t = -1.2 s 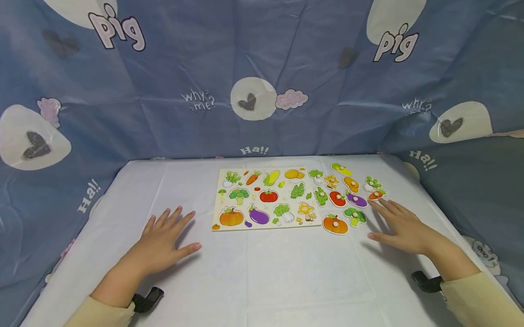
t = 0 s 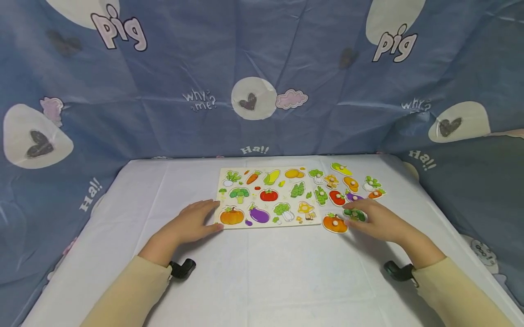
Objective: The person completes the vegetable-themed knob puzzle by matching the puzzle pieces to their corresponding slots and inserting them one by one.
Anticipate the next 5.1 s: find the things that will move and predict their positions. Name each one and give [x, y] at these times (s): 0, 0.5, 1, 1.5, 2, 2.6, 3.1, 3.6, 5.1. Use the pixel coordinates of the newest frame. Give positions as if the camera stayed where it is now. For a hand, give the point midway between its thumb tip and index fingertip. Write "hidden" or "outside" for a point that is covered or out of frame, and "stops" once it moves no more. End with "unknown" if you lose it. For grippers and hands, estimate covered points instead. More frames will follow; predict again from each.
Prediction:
orange pumpkin puzzle piece: [335, 223] [335, 223] [335, 223] [334, 224] [335, 223] [334, 224] [333, 220] [319, 216] [252, 211]
right hand: [340, 217] [334, 220] [328, 224] [327, 225] [328, 225] [329, 225] [329, 221] [315, 216] [248, 211]

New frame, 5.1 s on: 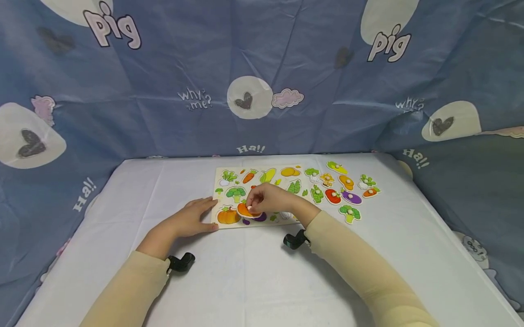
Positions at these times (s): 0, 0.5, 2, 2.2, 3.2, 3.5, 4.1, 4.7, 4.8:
orange pumpkin puzzle piece: [249, 210] [235, 213] [228, 216] stops
right hand: [245, 210] [230, 213] [222, 216] [224, 215] [255, 208] [276, 207] [315, 209] [338, 210] [339, 210]

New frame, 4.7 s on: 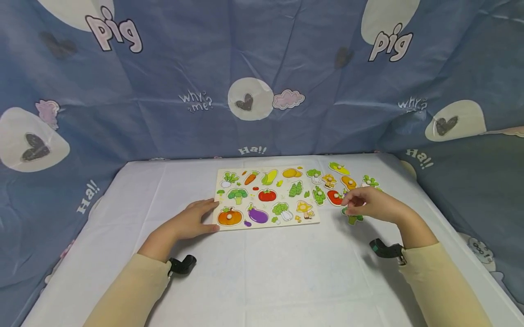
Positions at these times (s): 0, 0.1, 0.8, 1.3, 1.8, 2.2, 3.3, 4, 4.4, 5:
green broccoli puzzle piece: [353, 214] [353, 214] [353, 214] [352, 214] [351, 214] [350, 215] [337, 211] [301, 201] [278, 198] [257, 195]
right hand: [340, 211] [341, 212] [344, 214] [344, 215] [344, 216] [344, 217] [333, 213] [296, 203] [273, 199] [251, 195]

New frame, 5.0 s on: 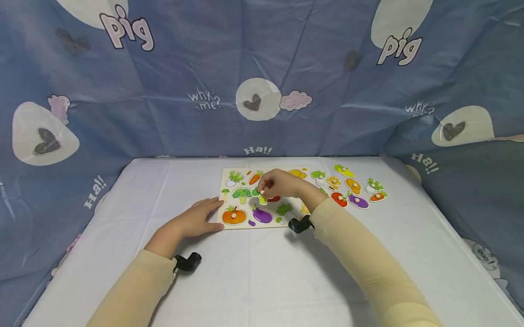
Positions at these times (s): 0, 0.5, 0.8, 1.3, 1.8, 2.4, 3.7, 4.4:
green broccoli puzzle piece: [262, 194] [247, 194] [243, 194] stops
right hand: [256, 195] [242, 194] [238, 194] [236, 194] [236, 195] [236, 195] [282, 190] [314, 191]

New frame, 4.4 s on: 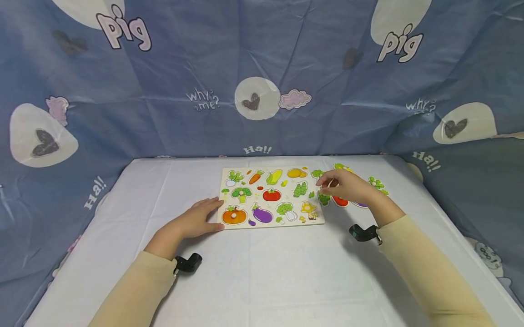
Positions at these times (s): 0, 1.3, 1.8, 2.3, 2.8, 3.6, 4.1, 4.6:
red tomato puzzle piece: [340, 200] [340, 200] [340, 198] [340, 198] [328, 196] [307, 192] [290, 193] [277, 194]
right hand: [314, 191] [332, 197] [333, 198] [334, 198] [324, 197] [301, 193] [285, 193] [272, 194]

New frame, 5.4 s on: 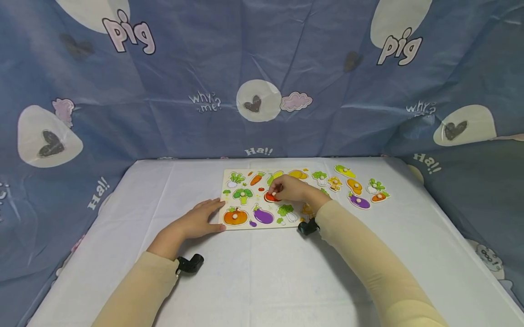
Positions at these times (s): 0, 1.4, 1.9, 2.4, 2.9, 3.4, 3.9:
right hand: [267, 197] [265, 196] [265, 197] [273, 191] [293, 188] [313, 189] [319, 192]

